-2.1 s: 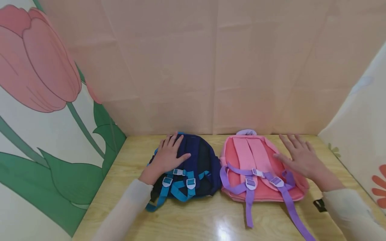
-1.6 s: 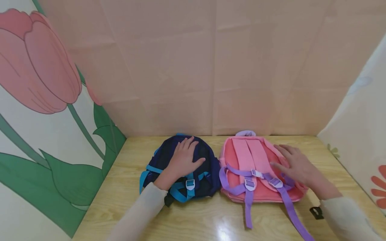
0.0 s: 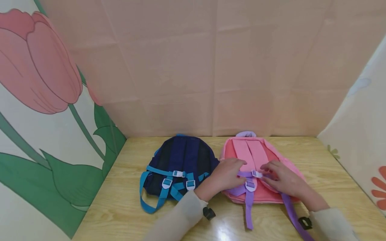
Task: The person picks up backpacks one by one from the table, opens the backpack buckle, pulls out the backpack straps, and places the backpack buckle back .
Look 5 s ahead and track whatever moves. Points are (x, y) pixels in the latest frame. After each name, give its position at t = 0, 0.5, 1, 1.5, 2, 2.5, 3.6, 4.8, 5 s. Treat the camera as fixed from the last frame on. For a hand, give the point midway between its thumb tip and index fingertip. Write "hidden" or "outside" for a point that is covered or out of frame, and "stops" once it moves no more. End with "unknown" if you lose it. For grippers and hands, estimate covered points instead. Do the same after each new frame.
left hand: (254, 172) (264, 175) stops

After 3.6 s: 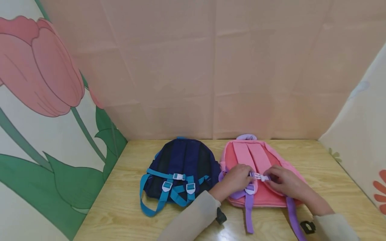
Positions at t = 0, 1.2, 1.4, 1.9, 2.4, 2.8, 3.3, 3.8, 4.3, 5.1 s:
right hand: (272, 180) (266, 177) (265, 177) (265, 177) (263, 177) stops

